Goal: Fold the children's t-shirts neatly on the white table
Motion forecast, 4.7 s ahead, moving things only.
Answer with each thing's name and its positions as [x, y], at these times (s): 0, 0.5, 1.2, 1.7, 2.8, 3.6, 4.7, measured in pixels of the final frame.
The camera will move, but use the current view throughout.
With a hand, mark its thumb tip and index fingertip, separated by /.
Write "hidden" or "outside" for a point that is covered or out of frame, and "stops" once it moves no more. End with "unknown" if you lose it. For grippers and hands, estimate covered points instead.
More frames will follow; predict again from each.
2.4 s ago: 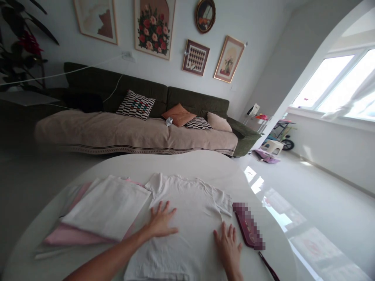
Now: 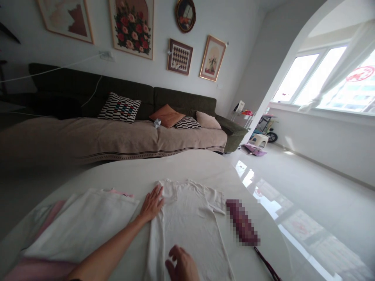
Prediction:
white t-shirt with cartoon print: [187, 230] [183, 217] [185, 222] [189, 230] [176, 227] [175, 228] [177, 223]
left hand: [163, 199]/[163, 189] [156, 196]/[159, 188] [156, 196]/[161, 188] [163, 198]/[162, 188] [166, 201]/[163, 189] [165, 200]/[163, 190] [172, 185]/[170, 185]
right hand: [173, 249]/[170, 246] [175, 189]/[176, 187] [178, 202]/[177, 199] outside/[171, 279] [180, 201]/[176, 192] [177, 198]/[176, 197] [187, 233]/[187, 232]

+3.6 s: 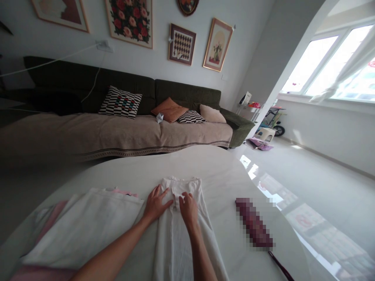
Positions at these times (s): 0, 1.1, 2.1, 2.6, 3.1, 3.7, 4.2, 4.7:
white t-shirt with cartoon print: [183, 230] [186, 221] [187, 235] [186, 257] outside [186, 244] [186, 249] [185, 255]
left hand: [171, 200]/[169, 189] [178, 183]/[175, 183] [178, 183]/[176, 178] unknown
right hand: [184, 198]/[182, 197] [196, 235]/[196, 234] [197, 268]/[188, 259] unknown

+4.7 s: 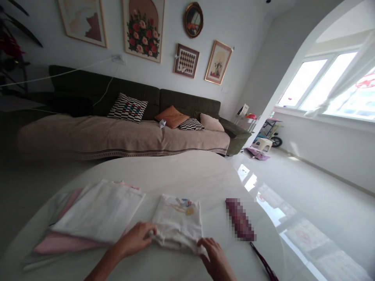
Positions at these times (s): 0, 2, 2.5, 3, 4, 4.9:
white t-shirt with cartoon print: [178, 223] [206, 185] [211, 179] stops
white number 7 jersey with navy trim: [101, 211] [101, 211] [101, 211] [96, 213] [211, 276] [168, 231]
right hand: [205, 248]/[200, 246] [198, 187]/[202, 181] [194, 176]/[195, 173] [135, 191]/[132, 188] [258, 147]/[252, 147] [209, 270]/[211, 274]

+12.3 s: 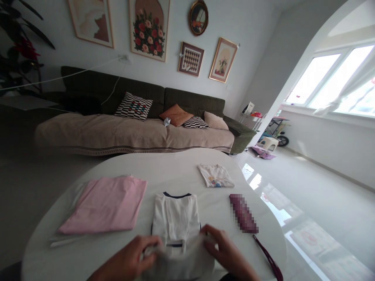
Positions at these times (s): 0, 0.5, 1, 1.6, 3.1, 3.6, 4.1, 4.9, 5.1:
white number 7 jersey with navy trim: [177, 236] [176, 220] [174, 221] [174, 211] [174, 225] [178, 230] [201, 220] [218, 173] [218, 174]
left hand: [157, 237]/[160, 225] [163, 196]/[165, 193] [166, 196]/[164, 194] [161, 232]/[164, 230] [167, 226]/[167, 210] unknown
right hand: [206, 230]/[200, 224] [195, 199]/[193, 196] [193, 199]/[191, 194] [207, 221]/[198, 215] [188, 224]/[192, 211] [201, 232]/[201, 230] [225, 221]/[221, 217] [214, 183]/[215, 177] [210, 186]/[209, 181]

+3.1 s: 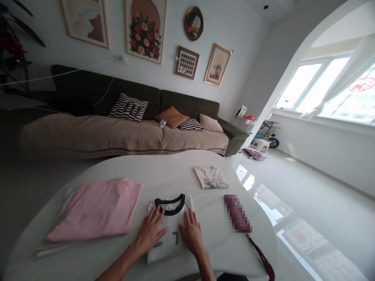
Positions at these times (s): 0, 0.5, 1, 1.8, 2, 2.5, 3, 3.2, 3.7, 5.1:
white number 7 jersey with navy trim: [170, 229] [174, 234] [197, 222] [213, 175] stops
pink t-shirt: [100, 209] [100, 209] [100, 209] [100, 209] [100, 209] [103, 211] [132, 195] [150, 186] [186, 223] [169, 215]
right hand: [184, 227]/[188, 213] [197, 235]/[196, 233] [220, 222]/[217, 219] [210, 185]/[210, 179] [205, 188]/[205, 183] [194, 211]/[197, 204] [173, 217]/[173, 205] [168, 191]/[168, 175] [190, 182]/[185, 177] [190, 239]/[194, 224]

